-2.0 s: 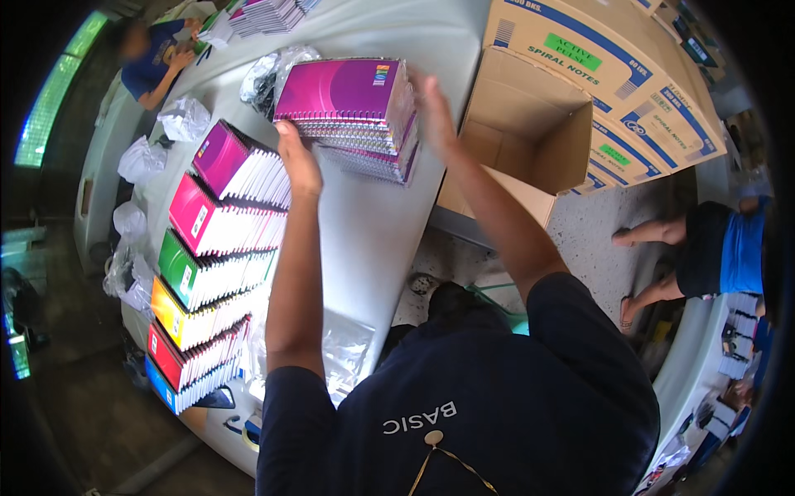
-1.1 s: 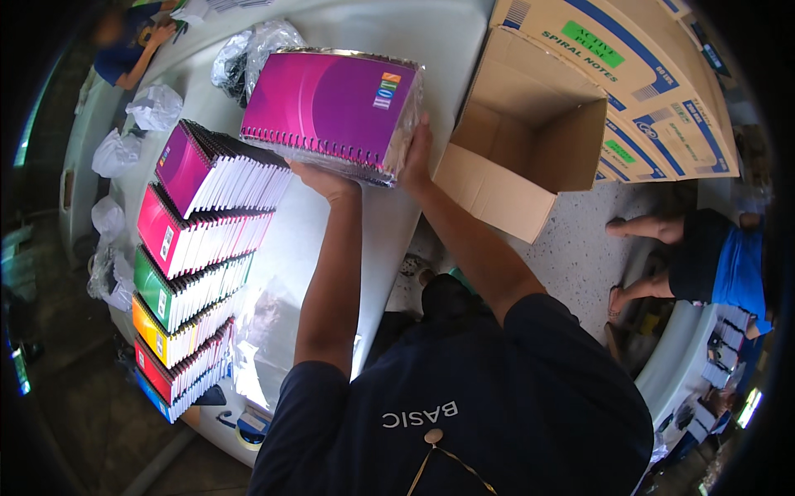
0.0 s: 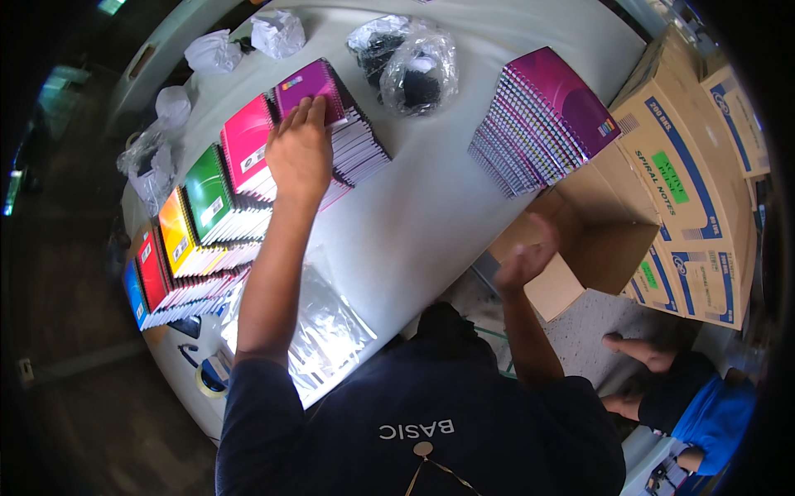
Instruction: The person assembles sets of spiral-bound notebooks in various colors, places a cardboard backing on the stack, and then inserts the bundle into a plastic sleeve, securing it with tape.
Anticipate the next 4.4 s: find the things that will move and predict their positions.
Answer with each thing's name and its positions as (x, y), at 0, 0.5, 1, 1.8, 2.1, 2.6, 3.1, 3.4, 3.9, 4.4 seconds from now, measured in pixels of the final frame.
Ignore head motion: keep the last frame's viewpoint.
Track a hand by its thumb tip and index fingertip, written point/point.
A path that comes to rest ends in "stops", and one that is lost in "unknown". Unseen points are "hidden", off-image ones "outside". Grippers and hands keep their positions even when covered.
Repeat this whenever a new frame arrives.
set of assorted-color spiral notebooks: (307, 93) (405, 223) (396, 221) (389, 299) (386, 281) (369, 254) (380, 250) (365, 259) (356, 245) (347, 251)
pink spiral notebook: hidden (245, 139) (257, 132) (394, 334) (385, 291) (364, 265) hidden hidden hidden hidden
green spiral notebook: (207, 191) (207, 191) (207, 191) (207, 191) (207, 191) (177, 205) (375, 256) (361, 269) (349, 251) hidden
green spiral notebook: hidden hidden hidden hidden hidden hidden (205, 209) (202, 207) (212, 215) (328, 268)
yellow spiral notebook: (175, 229) (175, 229) (175, 229) (175, 229) (175, 229) (175, 229) (175, 229) (175, 229) (175, 229) (206, 235)
left hand: (325, 124)/(321, 98) (286, 150)/(269, 121) (267, 149)/(257, 133) (325, 322)/(337, 300) (255, 248)/(245, 210) (172, 236)/(176, 232) (341, 293)/(330, 264) (214, 225)/(210, 209) (245, 245)/(239, 228) (224, 274)/(221, 259)
right hand: (523, 236)/(541, 213) (412, 229)/(401, 208) (405, 236)/(384, 220) (403, 234)/(359, 269) (391, 286)/(361, 274) (369, 253)/(351, 245) (374, 255)/(357, 244) (366, 258)/(347, 255) (362, 225)/(338, 227) (338, 245)/(325, 237)

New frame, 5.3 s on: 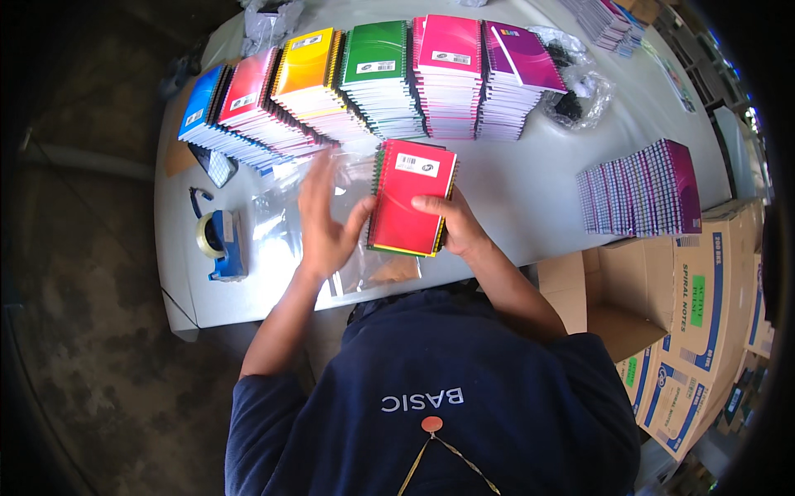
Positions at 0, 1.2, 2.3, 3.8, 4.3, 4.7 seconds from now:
set of assorted-color spiral notebooks: (412, 198) (373, 203) (318, 244) (330, 246) (332, 258) (323, 226)
yellow spiral notebook: (410, 203) (381, 206) hidden hidden hidden hidden
blue spiral notebook: (200, 102) (195, 100) (306, 245) (330, 245) (331, 258) (323, 226)
left hand: (384, 218)/(363, 170) (193, 143)/(189, 123) (311, 247)/(282, 212) (322, 251)/(331, 263) (325, 264)/(334, 265) (312, 228)/(302, 236)
right hand: (417, 200)/(406, 170) (381, 189)/(371, 179) (337, 246)/(342, 201) (330, 244)/(355, 243) (336, 255)/(355, 250) (327, 223)/(361, 226)

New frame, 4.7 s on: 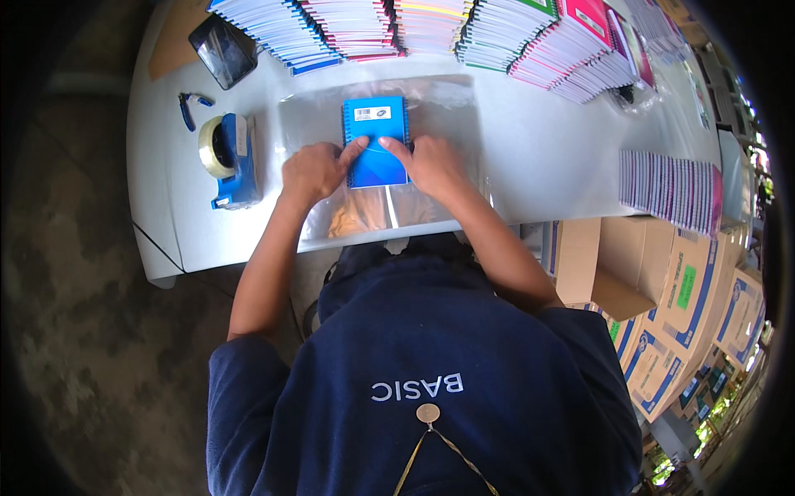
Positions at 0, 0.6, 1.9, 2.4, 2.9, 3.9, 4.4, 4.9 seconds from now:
set of assorted-color spiral notebooks: (375, 143) (374, 140) (374, 140) (374, 140) (374, 140) (374, 140) (393, 137) (386, 143)
clear plastic wrapping sheet: (383, 159) (381, 157) (381, 155) (383, 155) (383, 154) (386, 155) (401, 152) (391, 154)
blue spiral notebook: (375, 143) (374, 140) (374, 140) (374, 140) (374, 140) (374, 140) (393, 137) (386, 143)
left hand: (365, 143)/(337, 153) (305, 157)/(286, 142) (310, 156)/(309, 159) (302, 152)/(295, 147) (316, 151)/(296, 149) (330, 163)/(322, 175) (377, 160)/(368, 164) (409, 178)/(391, 125)
right hand: (386, 139)/(415, 149) (445, 146)/(453, 131) (463, 139)/(468, 135) (452, 138)/(453, 133) (441, 147)/(449, 118) (446, 142)/(446, 142) (412, 142)/(417, 148) (396, 156)/(401, 161)

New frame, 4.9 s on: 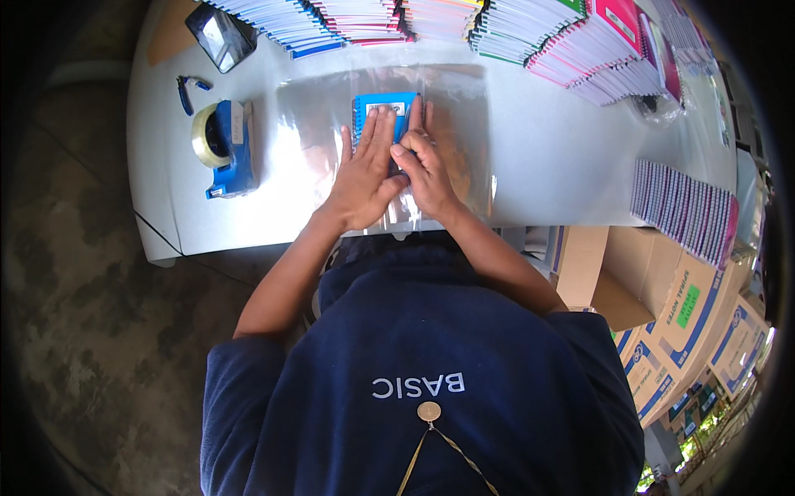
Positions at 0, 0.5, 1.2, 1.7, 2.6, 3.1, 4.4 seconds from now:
set of assorted-color spiral notebooks: (385, 136) (390, 138) (394, 136) (388, 137) (384, 117) (390, 116) (384, 130)
clear plastic wrapping sheet: (388, 151) (392, 152) (391, 152) (387, 152) (383, 117) (390, 112) (384, 133)
left hand: (407, 175)/(392, 117) (372, 172)/(372, 134) (218, 173)/(229, 174) (204, 160)/(214, 158) (365, 137)/(331, 92) (408, 162)/(386, 116) (216, 158)/(205, 149)
right hand: (395, 151)/(401, 156) (393, 154)/(403, 158) (402, 161)/(390, 131) (397, 164)/(385, 107) (386, 133)/(415, 78) (407, 123)/(440, 88) (400, 149)/(393, 126)

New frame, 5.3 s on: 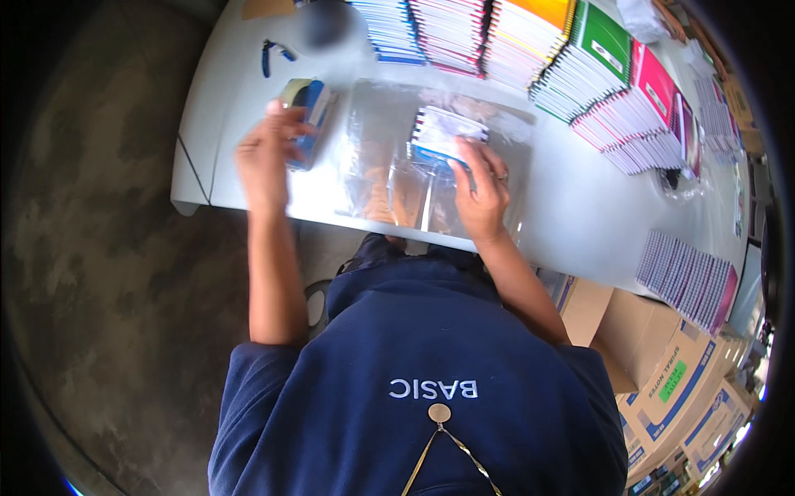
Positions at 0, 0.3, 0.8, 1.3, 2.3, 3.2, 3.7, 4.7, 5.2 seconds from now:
set of assorted-color spiral notebooks: (448, 139) (440, 143) (442, 143) (443, 143) (431, 139) (432, 136) stops
clear plastic wrapping sheet: (447, 141) (439, 145) (441, 145) (441, 146) (427, 147) (433, 134) stops
left hand: (289, 111)/(303, 119) (430, 154)/(422, 182) (277, 137)/(277, 141) (260, 167)/(273, 172) (448, 218)/(439, 213) (362, 92)/(355, 57) (414, 147)/(396, 109) (427, 111)/(428, 73) (433, 125)/(443, 117)
right hand: (454, 161)/(460, 139) (450, 168)/(443, 139) (466, 172)/(472, 129) (469, 170)/(482, 125) (431, 159)/(450, 86) (416, 189)/(479, 113) (433, 131)/(453, 111) (432, 167)/(434, 137) (433, 166)/(432, 138)

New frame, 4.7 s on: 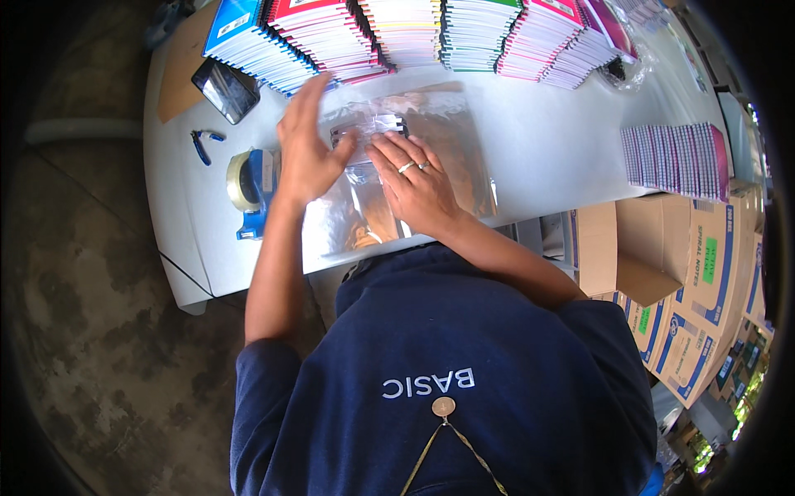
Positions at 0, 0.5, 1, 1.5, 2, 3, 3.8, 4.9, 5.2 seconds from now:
set of assorted-color spiral notebooks: (370, 143) (370, 148) (371, 147) (376, 141) (371, 147) (423, 163) (610, 155) (634, 159) (634, 159)
clear plastic wrapping sheet: (370, 143) (370, 145) (371, 147) (376, 141) (371, 147) (423, 163) (610, 155) (634, 159) (634, 159)
pair of purple spiral notebooks: (610, 27) (610, 27) (610, 27) (610, 27) (610, 27) (610, 27) (610, 27) (575, 119) (557, 109)
left hand: (354, 131)/(338, 97) (366, 141)/(371, 129) (291, 199)/(285, 177) (244, 232)/(259, 227) (319, 172)/(342, 192) (425, 197)/(413, 149) (615, 111)/(642, 115) (587, 86)/(603, 72) (565, 44)/(575, 28)
right hand: (386, 177)/(372, 150) (386, 175)/(372, 151) (392, 164)/(379, 162) (394, 160)/(386, 162) (391, 164)/(383, 165) (449, 182)/(444, 120) (601, 197)/(613, 173) (601, 122)/(586, 104) (595, 108)/(574, 90)

